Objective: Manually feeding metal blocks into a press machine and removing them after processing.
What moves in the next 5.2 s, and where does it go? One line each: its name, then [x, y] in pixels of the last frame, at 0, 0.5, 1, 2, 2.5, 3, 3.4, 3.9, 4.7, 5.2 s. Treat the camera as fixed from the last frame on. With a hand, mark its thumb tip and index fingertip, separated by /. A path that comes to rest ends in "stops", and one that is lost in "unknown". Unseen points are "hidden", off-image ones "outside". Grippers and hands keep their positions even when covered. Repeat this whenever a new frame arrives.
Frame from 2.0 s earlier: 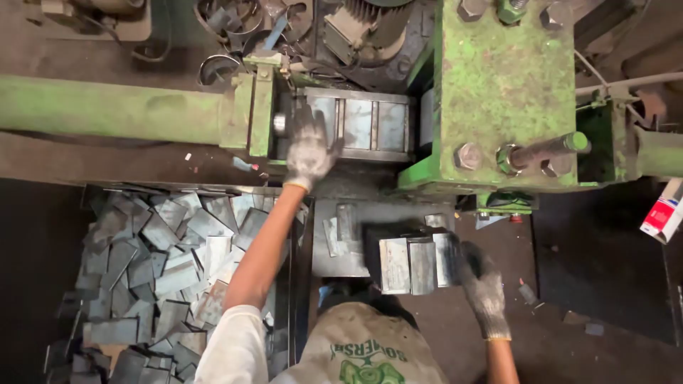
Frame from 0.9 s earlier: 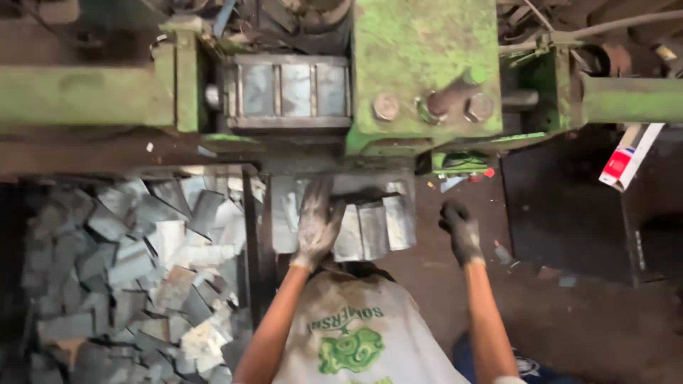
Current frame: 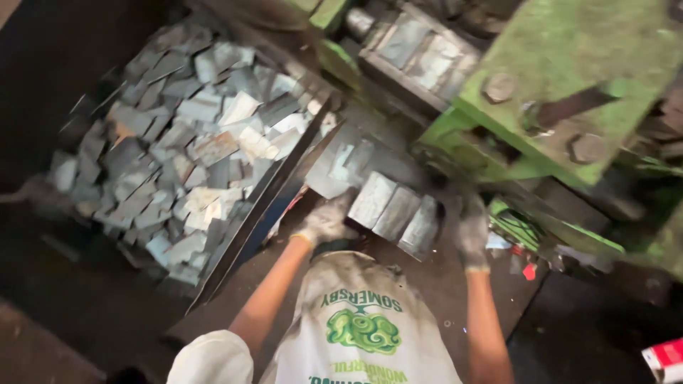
mottled grey steel plate: [434, 62] [434, 62] [434, 62] [434, 62] [434, 62] [434, 62] [434, 62] [434, 62] [434, 62] [506, 107]
light grey steel plate: [461, 77] hidden hidden hidden hidden hidden hidden [559, 190] [503, 199] [460, 206]
pale blue steel plate: hidden hidden hidden [119, 154] [243, 192] [372, 222] [373, 232] [309, 228] [566, 207] [607, 168]
blue-grey steel plate: hidden hidden hidden hidden hidden hidden hidden hidden [442, 204] [304, 211]
left hand: [358, 233]/[353, 189] [343, 211]/[341, 192] [165, 146]/[120, 143] [144, 156]/[158, 146] [264, 158]/[310, 153] [323, 175]/[368, 159] [332, 187]/[361, 193] [269, 198]/[298, 205] [434, 170]/[453, 189] [285, 181]/[314, 190]
right hand: [456, 198]/[458, 186] [417, 174]/[431, 166] [370, 190]/[377, 184] [190, 180]/[202, 152] [307, 203]/[321, 182] [403, 239]/[401, 239] [539, 194]/[550, 183] [550, 200]/[560, 185] [520, 224]/[533, 219] [538, 167]/[573, 150]

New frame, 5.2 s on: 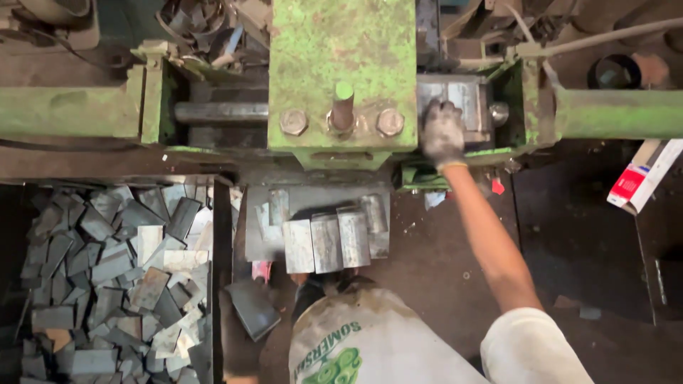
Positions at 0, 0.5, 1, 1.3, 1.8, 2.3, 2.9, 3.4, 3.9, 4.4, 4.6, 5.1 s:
blue-grey steel plate: [224, 160] [224, 160] [224, 160] [224, 160] [224, 160] [432, 130] [306, 238] [302, 243] stops
mottled grey steel plate: [434, 104] [447, 104] [342, 238] [338, 240] [331, 242] stops
blue-grey steel plate: [253, 308] [238, 304] [286, 276] [368, 234] [446, 109] hidden hidden hidden [428, 101] [428, 101] [428, 101] hidden
dark blue-grey steel plate: hidden hidden hidden hidden [240, 301] [250, 302] [272, 273] [388, 224] [412, 120] [386, 102] stops
left hand: [219, 296]/[253, 281] [210, 293]/[240, 278] [268, 256]/[287, 238] [334, 217]/[338, 204] [233, 276]/[249, 265] [218, 287]/[231, 286] [231, 266]/[239, 257] [339, 227]/[337, 213] [260, 282]/[263, 274] [256, 275]/[258, 265] [254, 274]/[255, 266] [276, 266]/[277, 256]
right hand: [429, 122]/[444, 92] [457, 110]/[458, 97] [359, 240]/[361, 225] [384, 243]/[388, 226] [430, 106]/[443, 92] [449, 122]/[456, 109] [315, 226]/[311, 202] [384, 246]/[387, 229] [414, 125]/[420, 108] [393, 187]/[405, 173] [417, 199]/[416, 191] [446, 212]/[446, 210]

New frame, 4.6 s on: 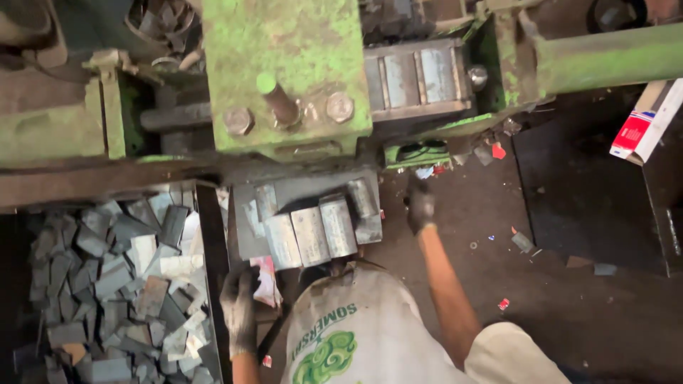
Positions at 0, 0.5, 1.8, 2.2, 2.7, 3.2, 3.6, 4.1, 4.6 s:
dark blue-grey steel plate: [374, 84] [374, 84] [374, 84] [374, 84] [374, 84] [374, 84] [374, 84] [374, 84] [326, 94]
dark grey steel plate: hidden hidden hidden [97, 232] [89, 255] [128, 231] [90, 223] [114, 208] [173, 243]
left hand: [246, 273]/[248, 265] [266, 263]/[268, 253] [74, 215]/[72, 218] [133, 249]/[125, 230] [162, 233]/[195, 221] [171, 227]/[188, 213] [125, 215]/[175, 185] [141, 202]/[179, 179] [190, 227]/[218, 222]
right hand: [407, 181]/[406, 173] [433, 192]/[434, 190] [254, 272]/[252, 266] [165, 249]/[166, 231] [168, 277]/[159, 231] [219, 232]/[231, 223] [175, 251]/[177, 237] [203, 216]/[199, 198] [247, 105]/[255, 85]

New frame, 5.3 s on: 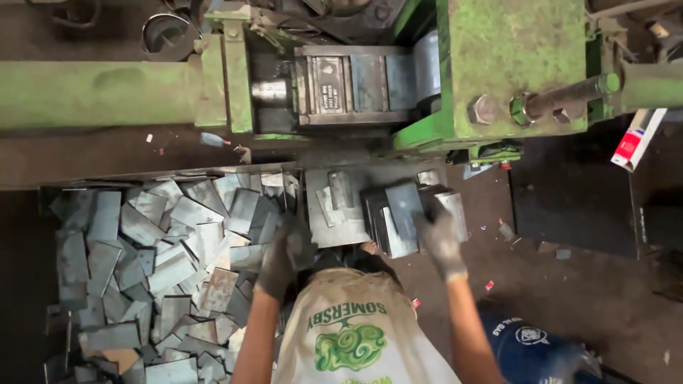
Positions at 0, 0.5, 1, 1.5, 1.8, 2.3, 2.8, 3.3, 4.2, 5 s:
pale blue steel plate: [400, 82] [400, 82] [400, 82] [400, 82] [400, 82] [400, 82] [382, 68] [348, 146] [448, 209] [448, 209]
blue-grey steel plate: [367, 83] [367, 83] [345, 77] [348, 189] [342, 179] stops
dark grey steel plate: [301, 243] [290, 86] [316, 81] stops
pale blue steel plate: hidden hidden [291, 225] [300, 249] [309, 154] [354, 78] stops
grey steel plate: hidden hidden hidden hidden hidden [309, 112] [277, 248] [287, 248] [369, 89] [391, 78]
left hand: [285, 227]/[296, 219] [290, 67]/[292, 57] [288, 207]/[290, 196] [295, 242]/[304, 238] [298, 146]/[301, 128] [299, 75]/[298, 60] [262, 228]/[270, 216] [274, 231]/[291, 225] [361, 61]/[363, 65] [341, 227]/[336, 218]
right hand: [415, 214]/[416, 196] [381, 222]/[409, 194] [340, 90]/[348, 68] [349, 201]/[358, 184] [330, 222]/[335, 201] [334, 138]/[340, 115] [355, 85]/[361, 65] [358, 157]/[350, 127] [366, 257]/[364, 240] [492, 188]/[483, 185]

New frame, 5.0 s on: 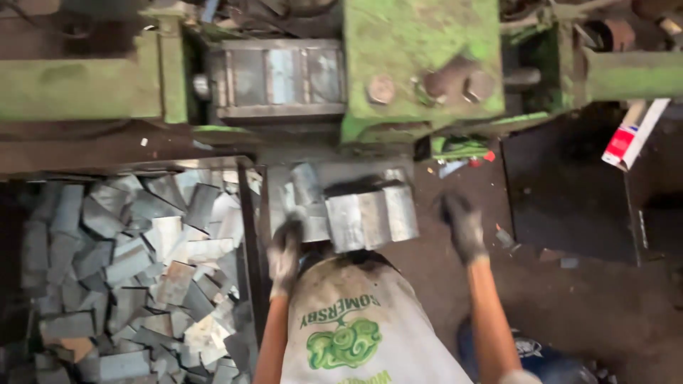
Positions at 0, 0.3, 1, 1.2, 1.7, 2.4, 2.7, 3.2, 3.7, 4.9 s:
grey steel plate: [323, 75] [323, 75] [323, 75] [323, 75] hidden hidden hidden hidden hidden [469, 88]
light grey steel plate: hidden hidden hidden hidden hidden [65, 292] [93, 294] [90, 304] [112, 321] [263, 312]
rusty steel plate: hidden hidden hidden hidden hidden [177, 264] [165, 251] hidden hidden hidden
left hand: [293, 231]/[292, 222] [305, 271]/[307, 263] [355, 204]/[332, 190] [356, 206]/[336, 191] [181, 215]/[156, 214] [184, 257]/[164, 256] [182, 253]/[151, 243] [200, 230]/[190, 222] [137, 265]/[141, 246] [220, 300]/[249, 281]
right hand: [446, 201]/[439, 197] [465, 183]/[469, 176] [405, 190]/[401, 172] [403, 190]/[400, 175] [349, 235]/[350, 219] [233, 247]/[231, 235] [238, 259]/[237, 248] [233, 264]/[238, 244] [272, 262]/[263, 236] [471, 100]/[479, 75]

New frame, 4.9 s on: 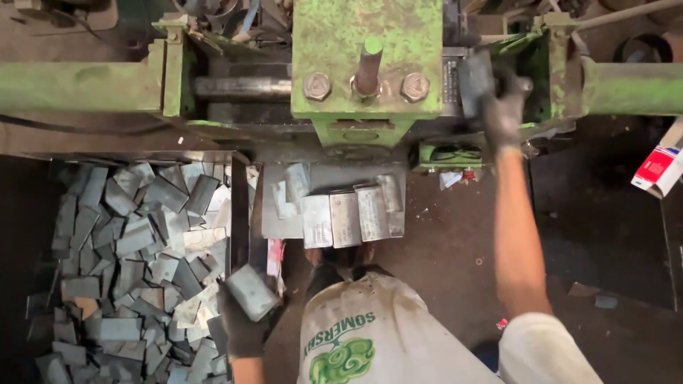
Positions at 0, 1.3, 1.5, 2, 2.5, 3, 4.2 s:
pale blue steel plate: hidden hidden [474, 86] [365, 213] [352, 211] stops
grey steel plate: [476, 85] [375, 208] stops
light grey steel plate: [251, 292] [488, 77] [495, 73] stops
rusty steel plate: hidden [259, 280] [251, 270] [285, 237] [457, 134] [463, 72] [463, 72]
blue-grey steel plate: hidden hidden hidden hidden [332, 198] [253, 264] [463, 150]
left hand: [220, 282]/[249, 268] [239, 267]/[258, 259] [242, 270]/[248, 259] [268, 228]/[287, 220] [329, 186]/[329, 171] [237, 255]/[249, 243] [317, 188]/[332, 184]
right hand: [477, 98]/[488, 73] [462, 92]/[470, 79] [471, 92]/[473, 86] [378, 215]/[384, 199] [455, 151]/[463, 139] [446, 89]/[455, 76] [451, 162]/[464, 151]

